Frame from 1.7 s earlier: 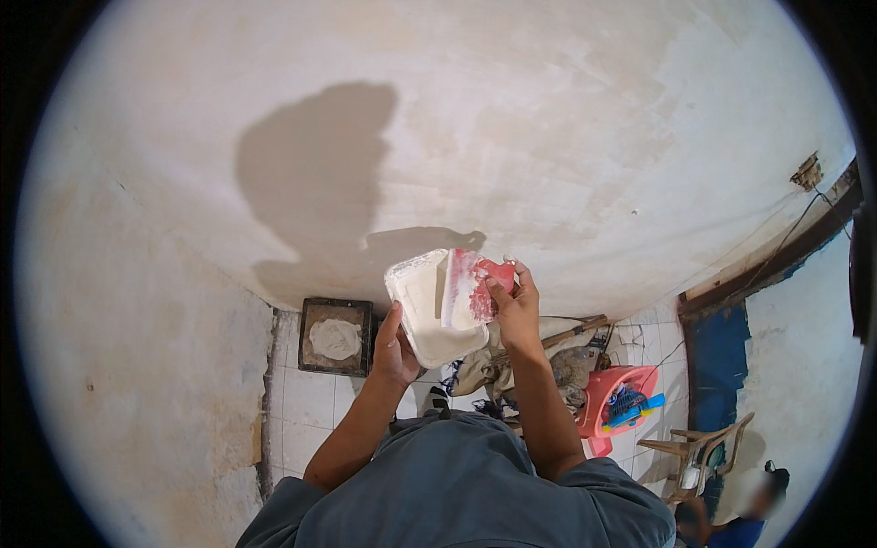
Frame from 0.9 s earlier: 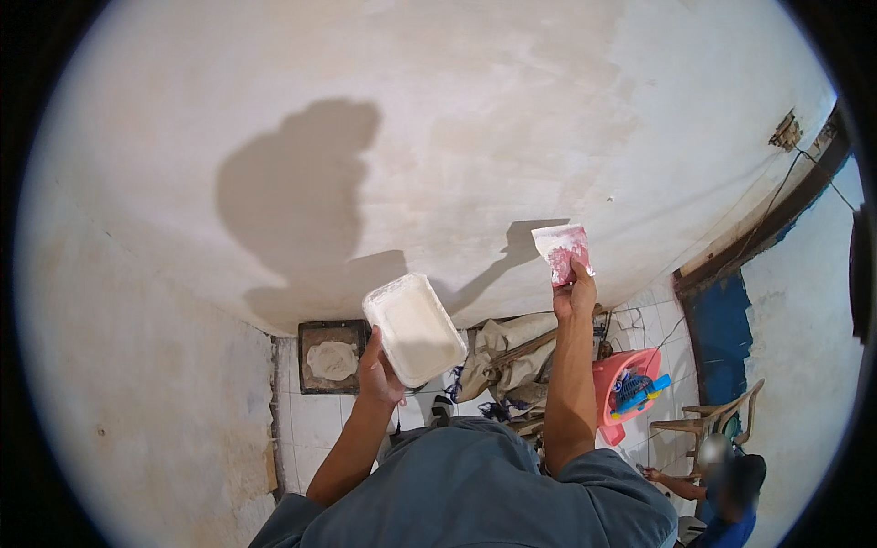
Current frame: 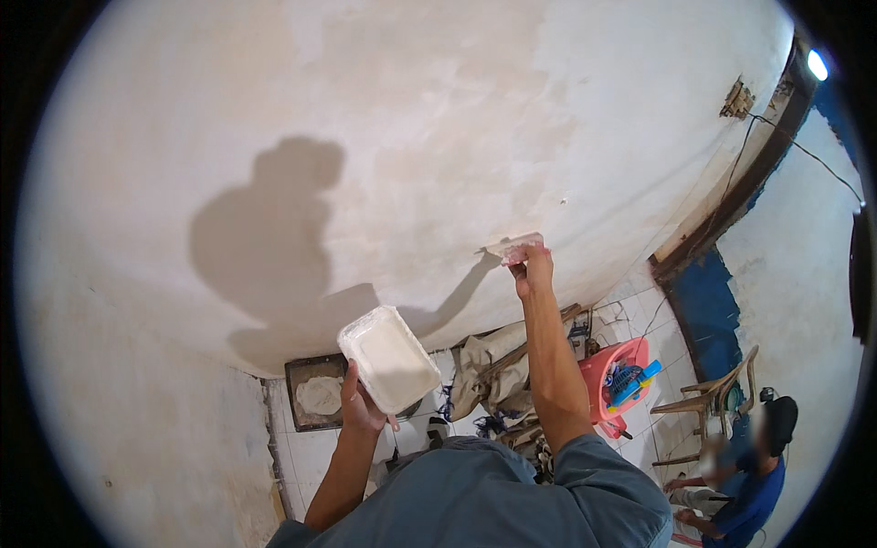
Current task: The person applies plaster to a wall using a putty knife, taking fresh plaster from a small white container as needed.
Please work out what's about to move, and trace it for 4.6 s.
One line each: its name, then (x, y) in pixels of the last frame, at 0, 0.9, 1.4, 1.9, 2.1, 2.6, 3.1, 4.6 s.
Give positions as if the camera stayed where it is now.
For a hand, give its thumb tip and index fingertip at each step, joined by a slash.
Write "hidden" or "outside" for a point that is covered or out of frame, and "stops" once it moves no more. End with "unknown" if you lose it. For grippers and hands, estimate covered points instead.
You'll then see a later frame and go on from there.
red putty knife: (517, 249) (523, 237) (591, 131) (517, 232) (562, 195) (535, 153) (600, 118) outside
right hand: (524, 247)/(526, 242) (527, 239)/(529, 237) (597, 132)/(601, 130) (521, 244)/(525, 233) (576, 185)/(583, 188) (527, 168)/(527, 150) (596, 103)/(605, 100) outside

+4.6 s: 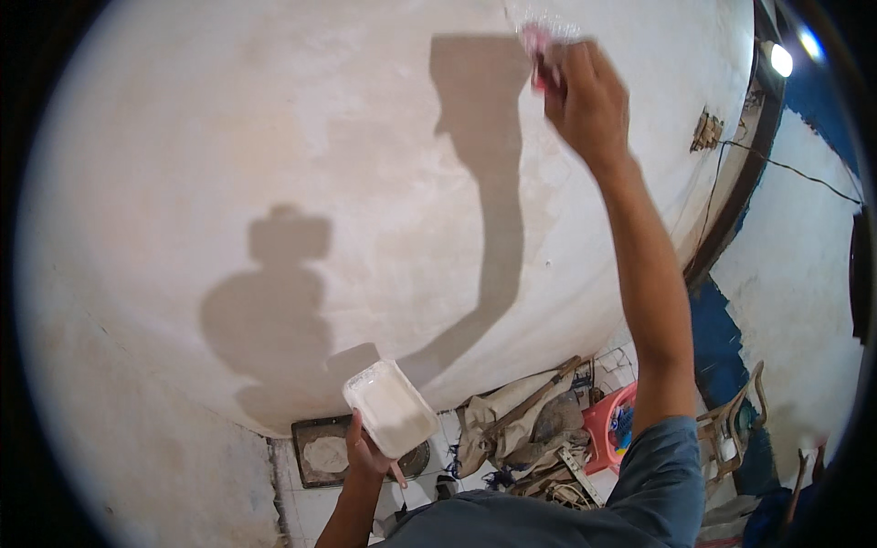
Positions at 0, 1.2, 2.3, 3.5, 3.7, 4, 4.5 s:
white rectangular plaster container: (391, 408) (397, 402) (389, 405) (311, 437) (295, 446) (274, 459) (256, 469)
red putty knife: (547, 48) (410, 381) (387, 385) (296, 429) (281, 439) (258, 452) (243, 455)
left hand: (354, 412)/(377, 396) (365, 405)/(387, 389) (360, 407)/(380, 394) (290, 445)/(300, 429) (274, 456)/(282, 440) (255, 470)/(263, 454) (235, 484)/(246, 466)
right hand: (557, 65)/(557, 52) (430, 369)/(427, 340) (397, 387)/(399, 363) (305, 423)/(297, 397) (288, 431)/(278, 407) (262, 445)/(254, 423) (242, 443)/(235, 421)

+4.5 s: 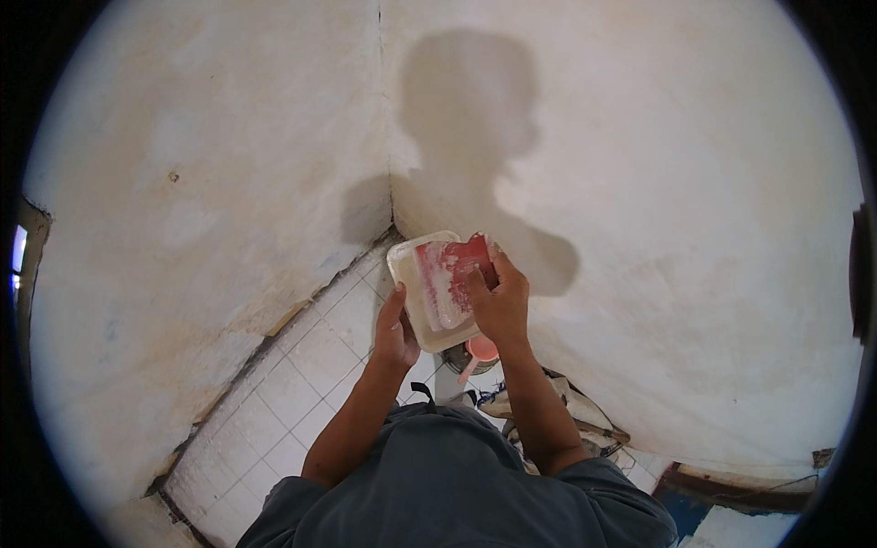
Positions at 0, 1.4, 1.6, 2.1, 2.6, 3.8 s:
white rectangular plaster container: (436, 292) (469, 276) (462, 272) (457, 270) (453, 272) (442, 268)
red putty knife: (454, 277) (607, 247) (600, 277) (601, 285) (619, 293) (669, 249)
left hand: (398, 285)/(421, 275) (436, 252)/(462, 253) (429, 247)/(455, 247) (423, 244)/(451, 246) (422, 242)/(448, 245) (413, 238)/(439, 240)
right hand: (471, 270)/(482, 241) (623, 264)/(623, 261) (597, 293)/(607, 284) (601, 286)/(606, 282) (623, 294)/(626, 290) (664, 259)/(678, 259)

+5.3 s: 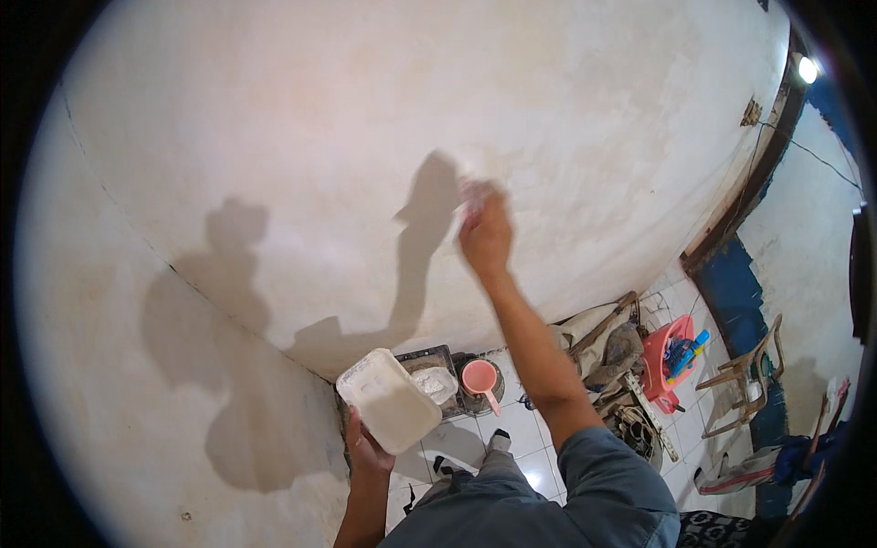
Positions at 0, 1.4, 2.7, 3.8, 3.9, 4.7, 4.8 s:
red putty knife: (476, 195) (594, 126) (456, 233) (394, 372) (395, 372) (387, 379) (377, 384)
right hand: (476, 206)/(481, 184) (585, 151)/(591, 136) (462, 246)/(455, 226) (405, 371)/(407, 333) (405, 372)/(407, 334) (400, 385)/(400, 348) (391, 389)/(390, 352)

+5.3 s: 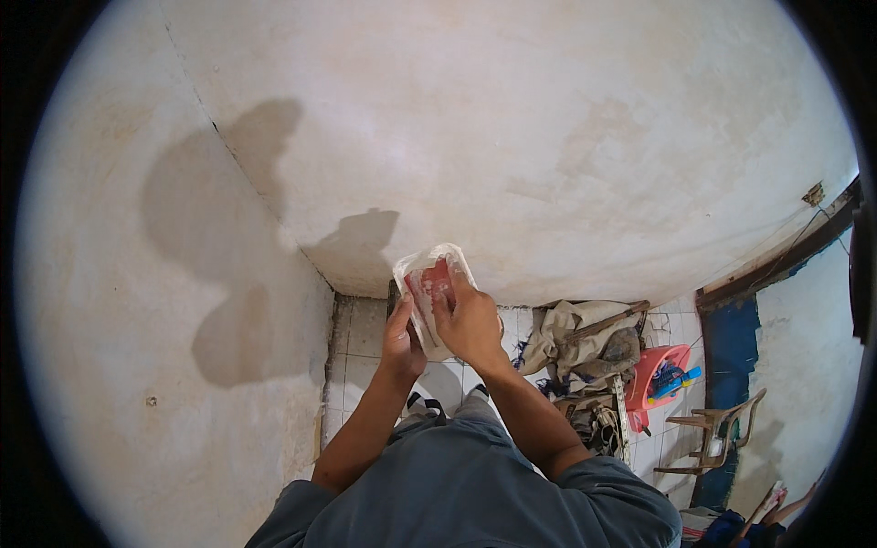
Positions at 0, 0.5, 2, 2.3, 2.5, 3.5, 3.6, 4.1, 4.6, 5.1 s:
red putty knife: (430, 289) (456, 281) (648, 134) (612, 193) (579, 198) (568, 110) (591, 137) (616, 63) (576, 156) (575, 144)
right hand: (438, 297)/(451, 259) (473, 280)/(476, 250) (657, 126)/(653, 128) (629, 195)/(623, 181) (595, 199)/(595, 198) (564, 129)/(576, 121) (583, 150)/(592, 141) (610, 75)/(622, 76) (568, 173)/(571, 168) (571, 159)/(579, 158)

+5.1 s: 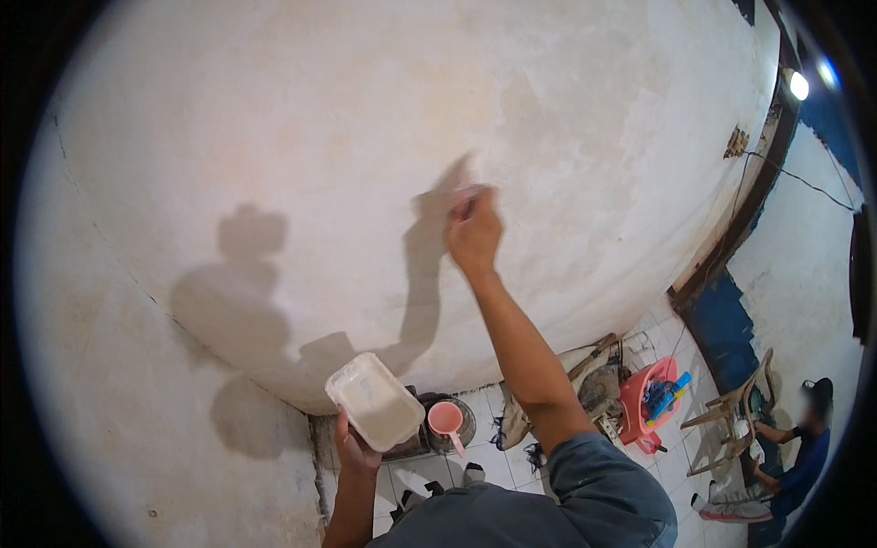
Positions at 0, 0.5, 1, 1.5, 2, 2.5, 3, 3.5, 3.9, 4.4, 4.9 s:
red putty knife: (473, 186) (539, 53) (521, 252) (500, 269) (457, 245) (481, 286) (413, 240) (454, 203) (543, 169) (471, 186) (510, 172)
right hand: (473, 205)/(482, 200) (554, 80)/(549, 62) (521, 273)/(516, 265) (498, 277)/(502, 268) (459, 263)/(468, 248) (473, 287)/(476, 278) (425, 258)/(430, 246) (473, 222)/(481, 205) (520, 176)/(530, 175) (471, 205)/(464, 191) (504, 186)/(512, 176)

